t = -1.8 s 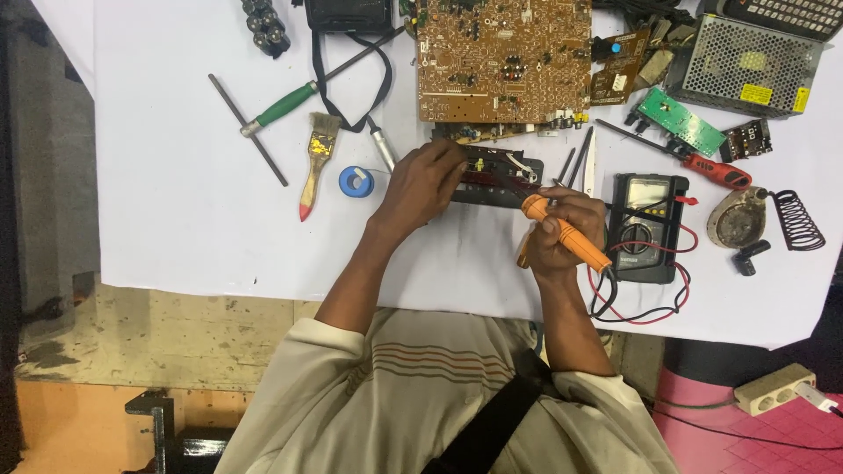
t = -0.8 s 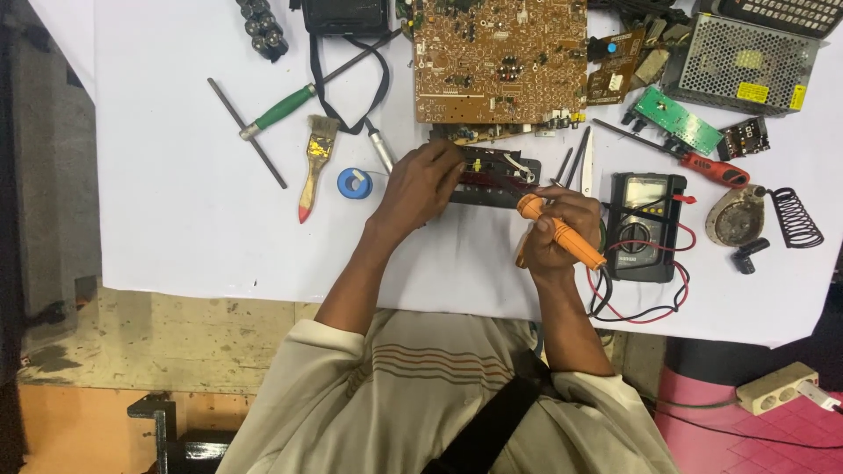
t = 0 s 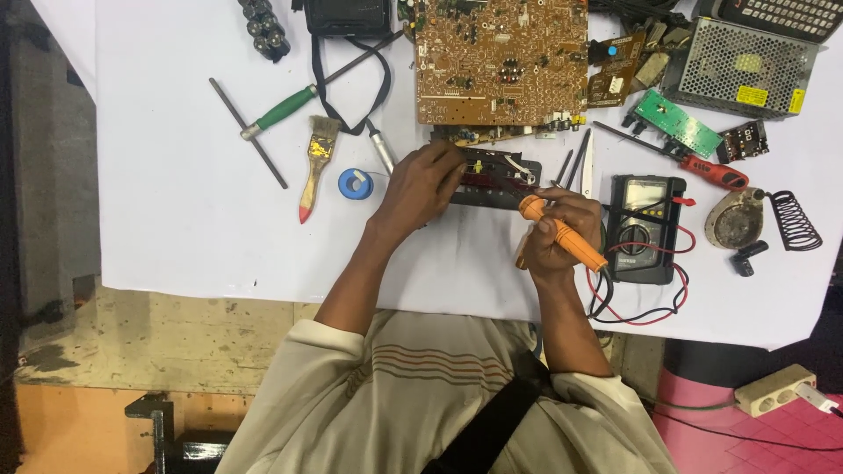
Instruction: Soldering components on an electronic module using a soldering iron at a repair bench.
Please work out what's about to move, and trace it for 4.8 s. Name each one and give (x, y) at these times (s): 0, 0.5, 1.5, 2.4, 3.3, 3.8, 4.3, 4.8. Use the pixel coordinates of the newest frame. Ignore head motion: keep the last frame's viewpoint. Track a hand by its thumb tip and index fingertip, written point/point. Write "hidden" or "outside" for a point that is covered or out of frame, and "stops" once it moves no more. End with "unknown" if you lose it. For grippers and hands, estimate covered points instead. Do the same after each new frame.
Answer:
orange soldering iron: (551, 224) (550, 223) (546, 222) (591, 198) (577, 202) (583, 210) (572, 228) (607, 246)
left hand: (464, 167)/(465, 163) (466, 168)/(466, 165) (465, 169)/(464, 163) (486, 168)/(482, 167) (497, 166)/(491, 168) (488, 164)/(494, 162) (479, 192)/(481, 190) (458, 189)/(461, 183)
right hand: (545, 219)/(547, 217) (546, 219)/(547, 216) (539, 216)/(542, 214) (587, 188)/(584, 191) (569, 190)/(571, 193) (575, 198)/(577, 200) (562, 225)/(566, 217) (597, 283)/(620, 236)

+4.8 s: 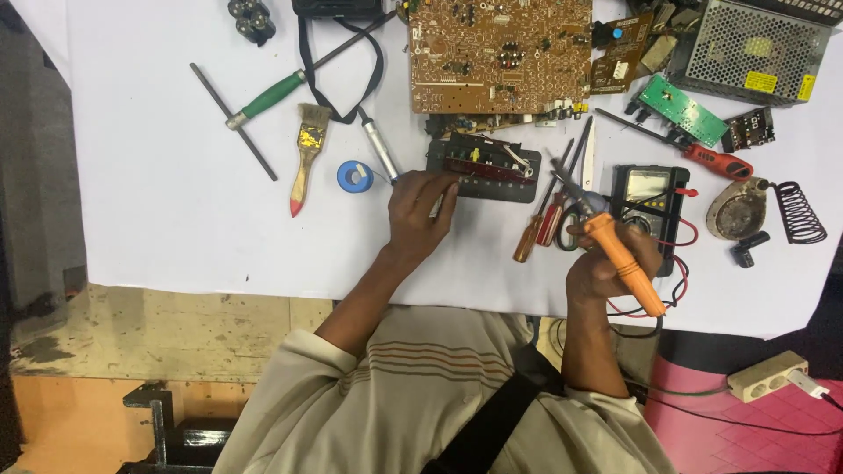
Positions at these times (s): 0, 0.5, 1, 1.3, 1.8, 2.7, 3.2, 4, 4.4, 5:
orange soldering iron: (609, 241) (546, 176) (551, 175) (551, 171) (542, 188) (510, 199) (509, 200) (539, 235) (547, 250) (541, 248)
red circuit board module: (489, 159) (487, 162) (486, 183) (487, 182) (488, 170) stops
left hand: (454, 182)/(458, 176) (458, 162)/(461, 156) (457, 162)/(464, 157) (454, 163)/(458, 156) (467, 181)/(470, 176) (469, 200)/(471, 194) (466, 201)/(473, 196) (460, 189)/(465, 181) (461, 188)/(458, 184) (466, 185)/(464, 183)
right hand: (597, 280)/(622, 231) (511, 180)/(522, 171) (520, 173)/(527, 166) (522, 169)/(526, 165) (503, 195)/(519, 180) (486, 194)/(486, 195) (485, 191)/(482, 195) (535, 251)/(543, 227) (547, 269)/(551, 244) (538, 264)/(541, 240)

